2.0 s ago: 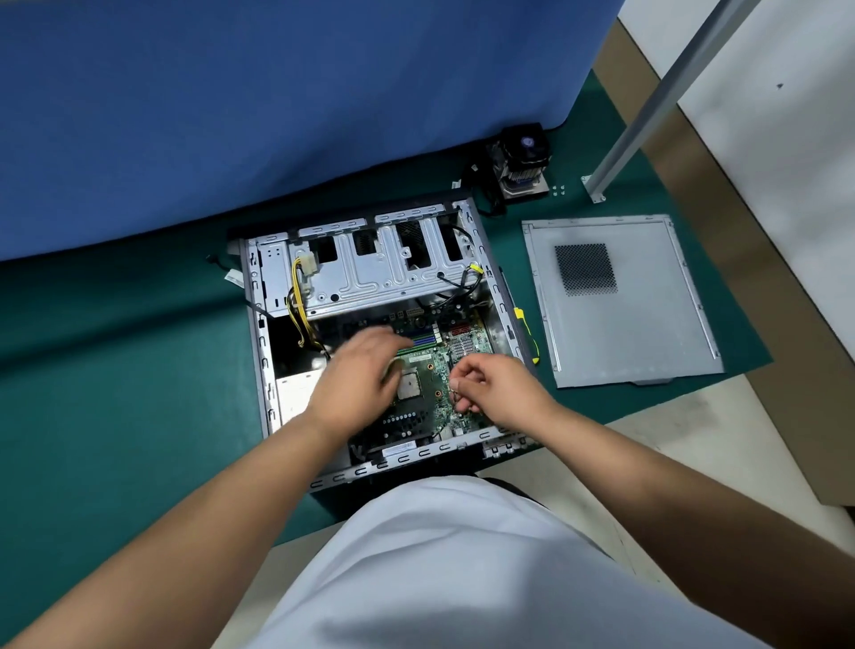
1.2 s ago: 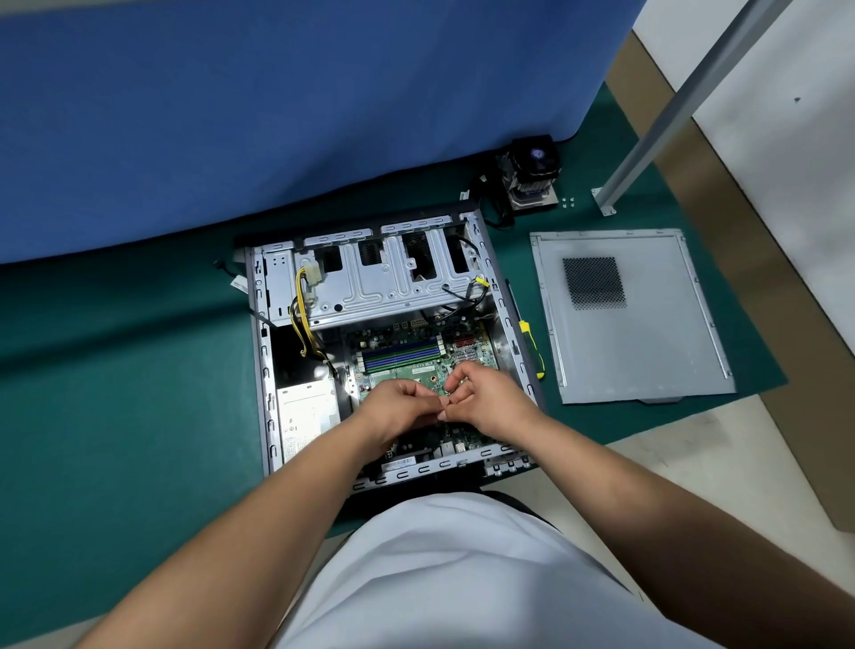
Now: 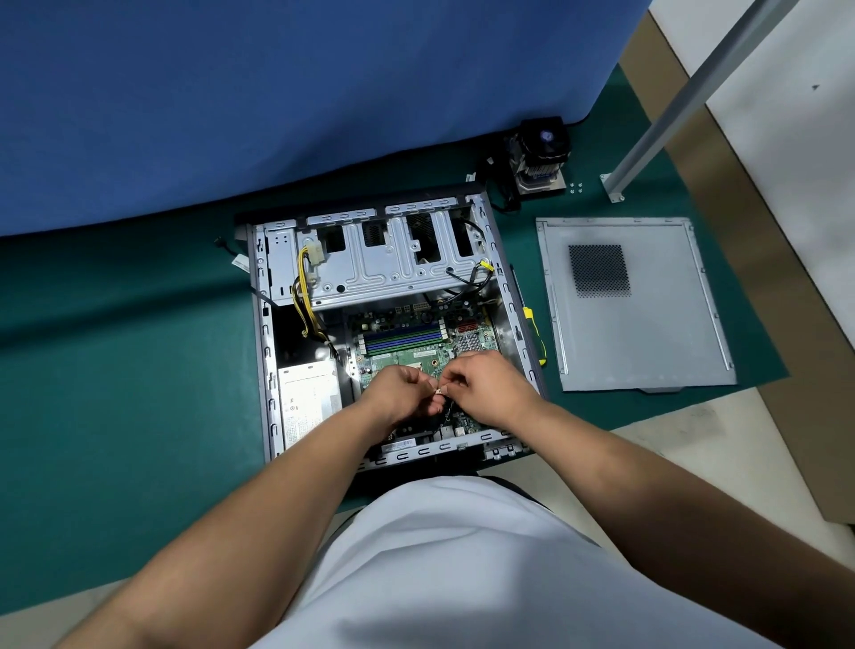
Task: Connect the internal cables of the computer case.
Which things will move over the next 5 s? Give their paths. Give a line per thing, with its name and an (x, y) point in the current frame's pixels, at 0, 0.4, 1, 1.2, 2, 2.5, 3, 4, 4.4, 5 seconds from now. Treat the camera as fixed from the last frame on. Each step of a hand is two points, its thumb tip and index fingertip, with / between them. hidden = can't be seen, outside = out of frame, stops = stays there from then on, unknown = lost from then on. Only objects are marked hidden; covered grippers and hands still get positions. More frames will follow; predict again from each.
thin fan cable with small white connector: (438, 393) (448, 399) (456, 409) (454, 410) (453, 409) (452, 411) (451, 408) hidden hidden hidden
black cable with yellow connector: (476, 284) (476, 284) (476, 284) (476, 284) (476, 284) (476, 284) (476, 284) (474, 281) (474, 279) (431, 266)
left hand: (430, 382)/(438, 391) (360, 345)/(369, 319) (346, 340)/(352, 299) stops
right hand: (446, 385)/(442, 387) (461, 391)/(458, 399) (463, 401)/(465, 410) (463, 397)/(465, 408) (466, 398)/(464, 408) (463, 398)/(463, 408) (460, 395)/(460, 404) (445, 343)/(447, 342) (482, 267)/(483, 263) (425, 231)/(423, 231)

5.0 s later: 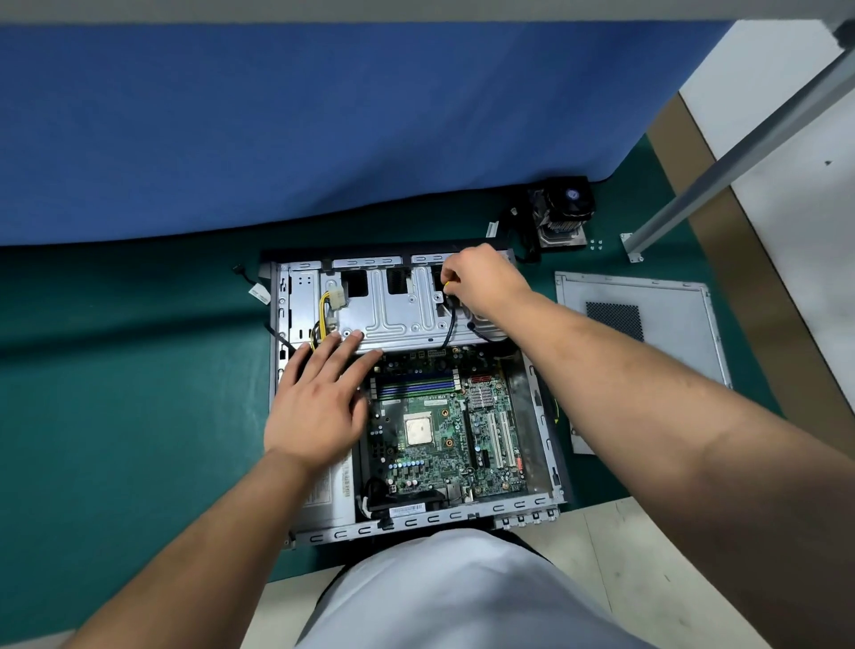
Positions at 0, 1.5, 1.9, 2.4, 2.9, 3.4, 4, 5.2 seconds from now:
long black cable with orange connector: (497, 287) (497, 287) (497, 287) (497, 287) (497, 287) (494, 307) (491, 336) (472, 348)
left hand: (357, 394)/(371, 349) (358, 395)/(370, 348) (359, 396)/(371, 349) (359, 395)/(371, 350) (358, 395)/(371, 350) (357, 395)/(371, 349) (416, 340)/(421, 328) (467, 321)/(476, 312)
right hand: (450, 284)/(447, 283) (429, 326)/(437, 301) (443, 329)/(447, 295) (518, 340)/(510, 321) (488, 338)/(475, 326) (491, 320)/(491, 310) (486, 355)/(486, 344) (471, 384)/(473, 382)

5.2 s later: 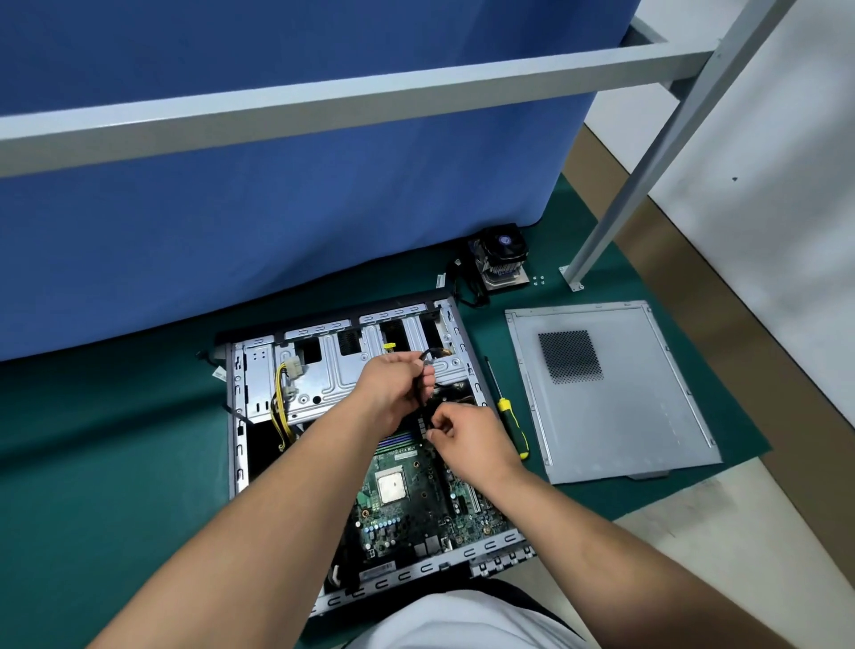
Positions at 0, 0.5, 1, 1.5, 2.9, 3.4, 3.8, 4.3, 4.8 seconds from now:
long black cable with orange connector: (422, 395) (407, 443) (430, 464) (403, 467) (401, 479) (400, 480) (399, 480) (403, 482) (411, 462)
left hand: (416, 369)/(423, 360) (433, 409)/(434, 411) (449, 469)/(444, 468) (467, 500)/(468, 489) (489, 507)/(490, 497) (489, 504)/(491, 497) (489, 499)/(492, 488) (485, 492)/(481, 484) (407, 461)/(411, 453)
right hand: (429, 429)/(430, 428) (455, 411)/(451, 389) (455, 454)/(450, 435) (415, 387)/(409, 347) (413, 385)/(408, 351) (412, 385)/(408, 352) (412, 385)/(408, 352) (412, 387)/(408, 348) (427, 480)/(425, 467)

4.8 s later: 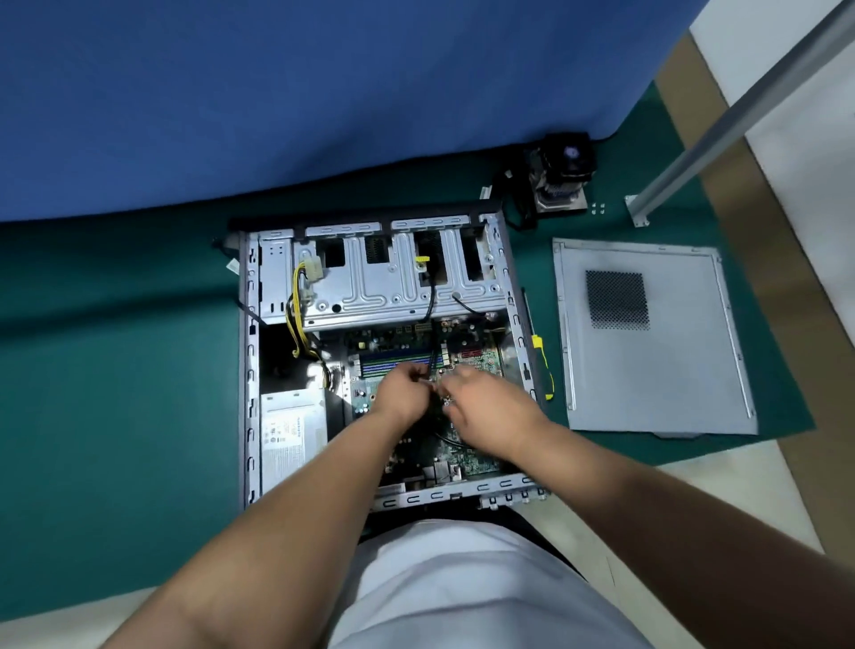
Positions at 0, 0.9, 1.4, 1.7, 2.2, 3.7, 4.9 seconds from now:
long black cable with orange connector: (433, 388) (455, 382) (459, 379) (461, 378) (457, 380) (458, 398) (459, 397)
left hand: (426, 384)/(430, 377) (409, 359)/(456, 339) (404, 360)/(457, 342) (405, 358)/(459, 346) (409, 361)/(456, 348) (405, 368)/(450, 345) (407, 385)/(448, 353)
right hand: (446, 408)/(445, 394) (480, 427)/(462, 388) (488, 418)/(474, 393) (488, 416)/(479, 402) (480, 424)/(464, 403) (479, 454)/(468, 448) (476, 442)/(469, 426)

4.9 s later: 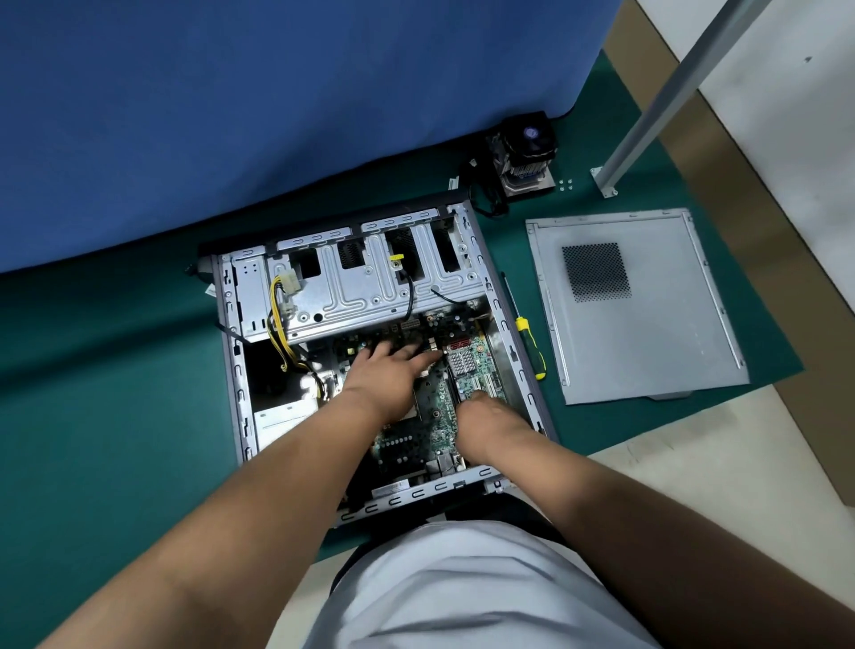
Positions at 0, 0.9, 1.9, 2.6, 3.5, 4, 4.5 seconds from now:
black cable with yellow connector: (410, 289) (410, 289) (419, 281) (448, 346) (455, 352) (466, 319) (469, 319)
long black cable with orange connector: (453, 389) (461, 413) stops
left hand: (400, 385)/(436, 347) (420, 287)/(399, 279) (413, 312)/(409, 277) (445, 344)/(447, 332) (459, 358)/(456, 355) (472, 335)/(473, 328) (480, 338)/(477, 331)
right hand: (475, 431)/(467, 416) (457, 302)/(459, 285) (427, 252)/(422, 255) (453, 344)/(457, 333) (406, 269)/(394, 221) stops

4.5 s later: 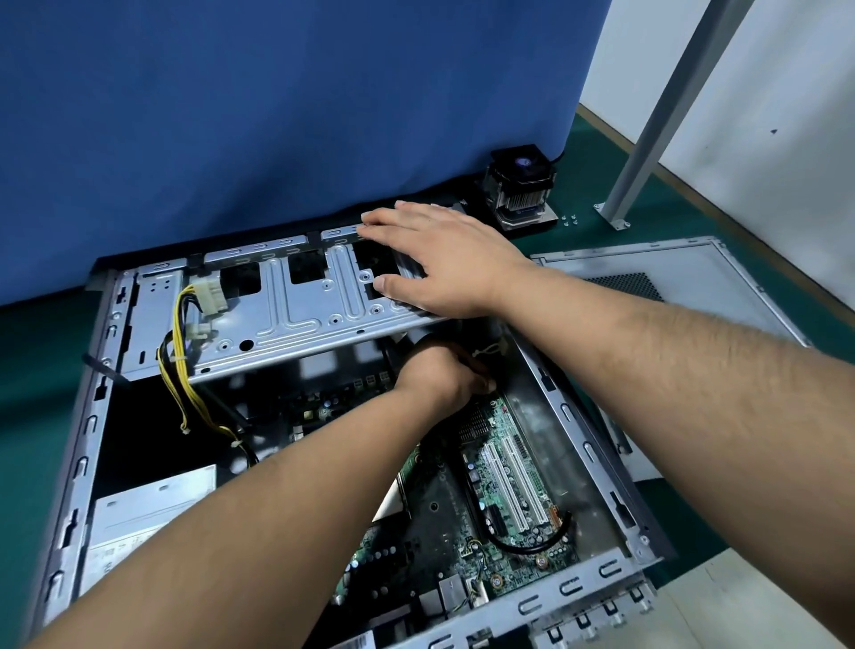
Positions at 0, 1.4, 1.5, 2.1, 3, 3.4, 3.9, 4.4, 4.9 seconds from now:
black cable with yellow connector: (474, 367) hidden hidden hidden hidden hidden (454, 386) (433, 424) (433, 424)
left hand: (492, 387)/(486, 378) (490, 370)/(469, 342) (490, 368)/(471, 340) (491, 376)/(476, 351) (491, 375)/(476, 344) (489, 369)/(474, 344) (468, 392)/(472, 379) (198, 404)/(212, 336) (190, 405)/(205, 330)
right hand: (378, 276)/(363, 222) (380, 276)/(363, 222) (379, 276)/(362, 222) (379, 276)/(364, 222) (381, 276)/(364, 223) (381, 277)/(364, 223) (393, 257)/(365, 223) (400, 255)/(379, 230) (435, 299)/(444, 310)

